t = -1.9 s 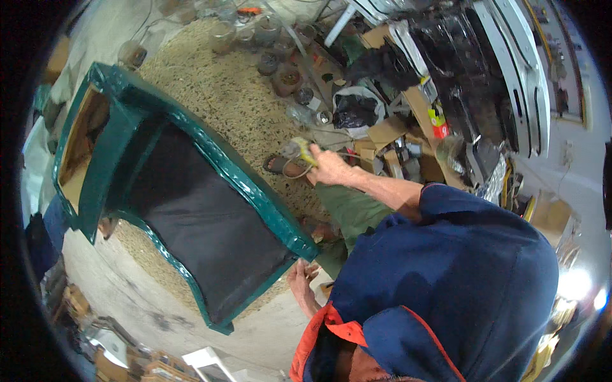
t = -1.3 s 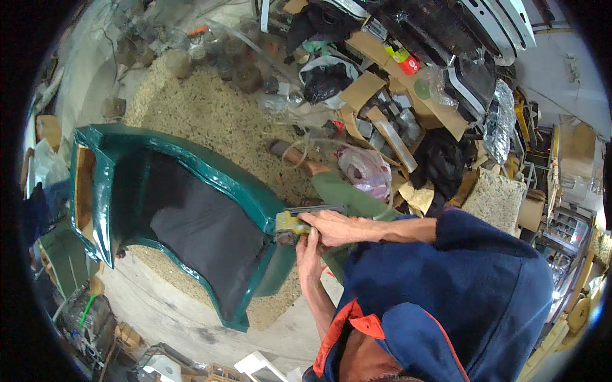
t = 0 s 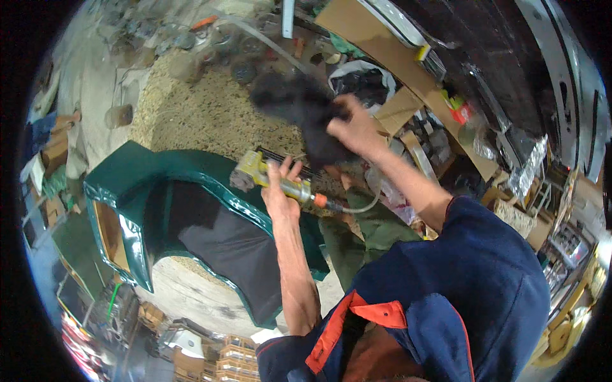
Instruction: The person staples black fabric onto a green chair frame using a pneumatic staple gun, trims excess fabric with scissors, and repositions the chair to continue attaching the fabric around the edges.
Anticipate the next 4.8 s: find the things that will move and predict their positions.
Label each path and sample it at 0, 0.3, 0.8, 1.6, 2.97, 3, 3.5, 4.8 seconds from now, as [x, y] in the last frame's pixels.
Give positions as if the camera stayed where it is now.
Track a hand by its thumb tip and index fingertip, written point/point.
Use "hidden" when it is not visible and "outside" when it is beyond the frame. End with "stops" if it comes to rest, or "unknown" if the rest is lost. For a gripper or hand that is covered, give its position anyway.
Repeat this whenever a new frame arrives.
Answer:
yellow pneumatic staple gun: [270, 178] [255, 185] [240, 256] [263, 302] [247, 232] [247, 231] [204, 257] [142, 210]
loose black fabric sheet: [304, 110] [297, 161] [273, 215] [333, 249] [320, 200] [321, 198] [277, 232] [202, 262]
dark-handled scissors: hidden hidden [386, 38] [389, 52] hidden hidden hidden hidden
left hand: [271, 162]/[275, 161] [273, 172]/[267, 165] [264, 251]/[248, 238] [263, 292]/[259, 284] [247, 254]/[258, 250] [254, 251]/[262, 250] [209, 260]/[216, 257] [192, 249]/[185, 250]
right hand: [333, 126]/[335, 103] [335, 160]/[337, 135] [381, 49]/[389, 31] [418, 206]/[410, 197] [284, 292]/[277, 279] [286, 294]/[278, 281] [310, 303]/[309, 296] [156, 202]/[169, 202]

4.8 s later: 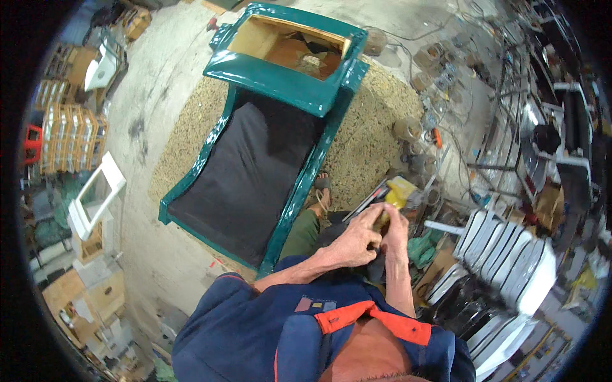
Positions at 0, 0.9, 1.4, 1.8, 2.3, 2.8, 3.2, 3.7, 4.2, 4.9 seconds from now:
yellow pneumatic staple gun: [392, 198] [523, 62] [352, 36] [346, 39] [350, 35] stops
loose black fabric sheet: [346, 244] [198, 224] [160, 250] [207, 235] [264, 210] [303, 199] [255, 236] [193, 298] [165, 234] [205, 122]
left hand: [372, 250]/[372, 246] [141, 260]/[139, 257] [161, 314]/[154, 318] [199, 286]/[189, 285] [297, 198]/[292, 187] [312, 239]/[296, 233] [215, 316]/[204, 308] [117, 362]/[110, 354] [57, 298]/[58, 291] [57, 155]/[57, 152]
right hand: [389, 204]/[379, 205] [516, 72]/[521, 72] [355, 47]/[358, 42] [351, 51]/[354, 45] [329, 154]/[292, 139] [311, 144]/[291, 141] [333, 153]/[326, 137] [312, 167]/[297, 158] [307, 107]/[299, 99] outside

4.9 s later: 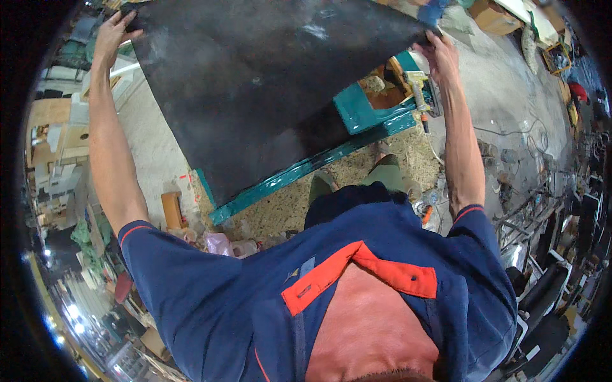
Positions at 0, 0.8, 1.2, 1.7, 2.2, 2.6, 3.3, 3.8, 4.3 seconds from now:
loose black fabric sheet: [263, 81] [284, 134] [292, 152] [313, 127] [339, 73] [343, 71] [352, 97] [354, 87] [372, 96]
left hand: [132, 14]/[133, 10] [244, 217]/[242, 211] [273, 241]/[270, 240] [313, 223]/[310, 218] [411, 138]/[406, 131] [421, 136]/[416, 131] [418, 136]/[415, 130] [414, 126]/[412, 118] [410, 117]/[408, 109]
right hand: [429, 32]/[423, 29] [413, 112]/[410, 110] [401, 130]/[399, 127] [375, 53]/[370, 48] [362, 2]/outside [373, 10]/[367, 9] [420, 106]/[421, 99] [413, 101]/[420, 88] [417, 102]/[424, 87]

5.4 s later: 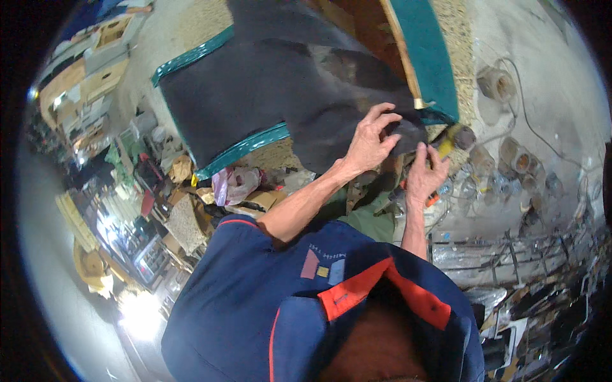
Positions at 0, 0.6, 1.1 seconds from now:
yellow pneumatic staple gun: [446, 150] [455, 144] [462, 146]
loose black fabric sheet: [335, 91] [324, 77] [333, 52]
left hand: [396, 138]/[399, 119] [235, 5]/outside outside
right hand: [421, 146]/[427, 146] [429, 143]/[433, 146] [435, 145]/[439, 146]

